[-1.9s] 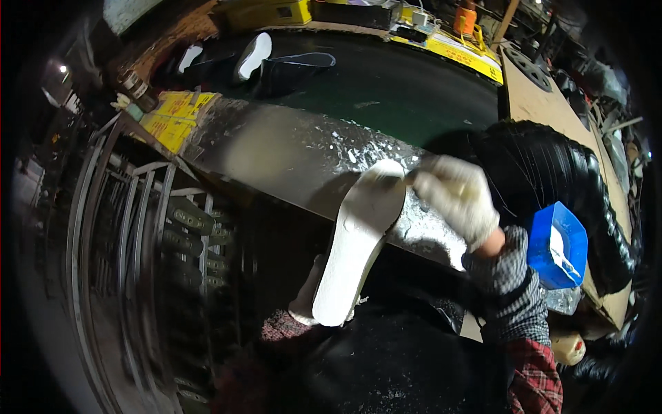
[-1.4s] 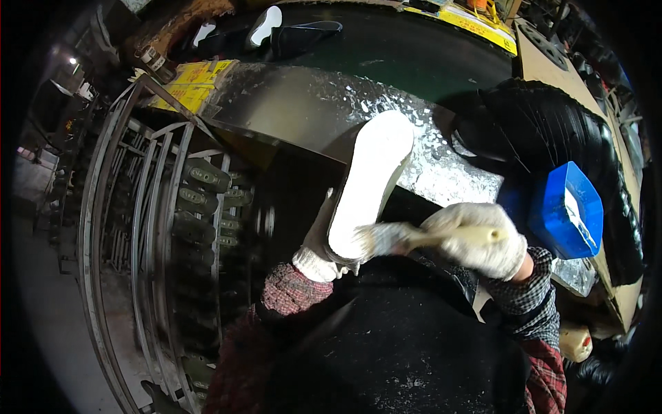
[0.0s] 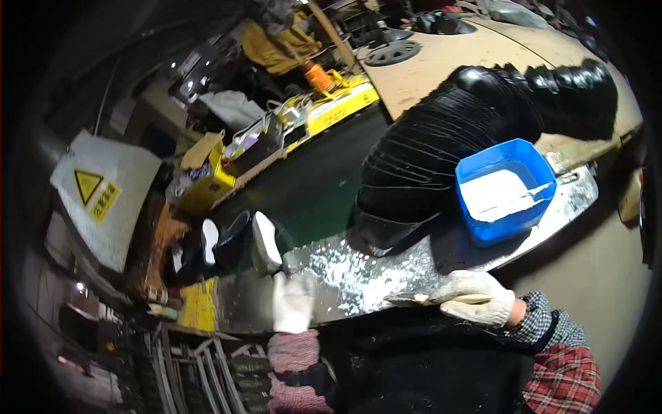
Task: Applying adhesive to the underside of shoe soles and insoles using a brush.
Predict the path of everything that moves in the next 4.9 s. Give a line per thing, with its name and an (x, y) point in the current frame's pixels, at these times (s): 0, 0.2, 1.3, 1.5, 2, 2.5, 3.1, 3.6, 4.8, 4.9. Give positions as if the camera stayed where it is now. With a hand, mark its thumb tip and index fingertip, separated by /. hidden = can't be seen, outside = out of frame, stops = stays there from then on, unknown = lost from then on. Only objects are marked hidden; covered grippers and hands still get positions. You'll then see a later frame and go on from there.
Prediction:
wooden-handled glue brush: (429, 299) (448, 294) (373, 258) (311, 263) (278, 358) (405, 330) (352, 322) (414, 271) (363, 351) (374, 325)
black shoe upper: (391, 232) (391, 232) (289, 311) (294, 320) (310, 290) (318, 295) (361, 325) (286, 245) (241, 240) (241, 240)
left hand: (277, 274)/(299, 274) (334, 230)/(350, 238) (314, 332)/(314, 321) (321, 334)/(309, 316) (328, 323)/(331, 310) (325, 310)/(338, 304) (359, 339)/(363, 316) (312, 269)/(303, 261) outside outside
right hand: (442, 312)/(434, 299) (463, 307)/(455, 293) (385, 275)/(379, 257) (327, 278)/(323, 265) (286, 373)/(274, 351) (424, 308)/(420, 301) (375, 339)/(354, 312) (426, 278)/(423, 266) (370, 355)/(368, 346) (383, 324)/(380, 313)

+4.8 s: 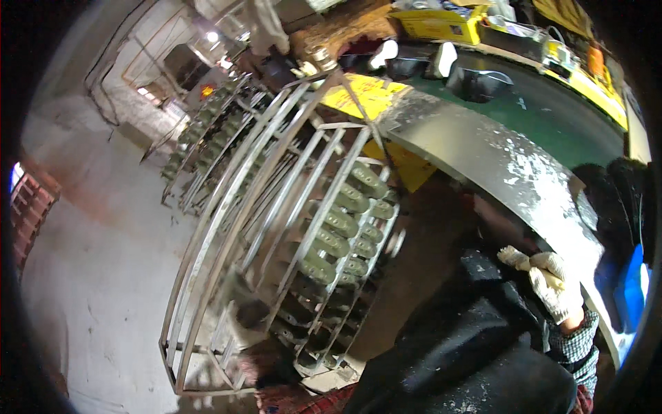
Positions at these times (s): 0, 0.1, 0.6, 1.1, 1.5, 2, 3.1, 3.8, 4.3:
wooden-handled glue brush: (530, 264) (556, 254) hidden (562, 231) (547, 246) (550, 223) (563, 185) (622, 290) (613, 336)
green shoe last with white insole: (244, 300) (300, 255) (571, 221) (524, 218) (513, 219) (516, 218) (509, 212) (525, 77) (525, 77)
black shoe upper: hidden hidden (598, 205) (598, 205) (598, 205) (598, 205) (598, 205) (598, 205) (606, 185)
left hand: (238, 303)/(252, 294) (284, 282)/(302, 266) (502, 221)/(532, 231) (455, 225)/(486, 258) (455, 236)/(491, 247) (470, 227)/(501, 242) (456, 234)/(487, 243) (504, 128)/(511, 144) (563, 124)/(560, 128)
right hand: (534, 274)/(536, 264) (565, 261)/(567, 251) unknown

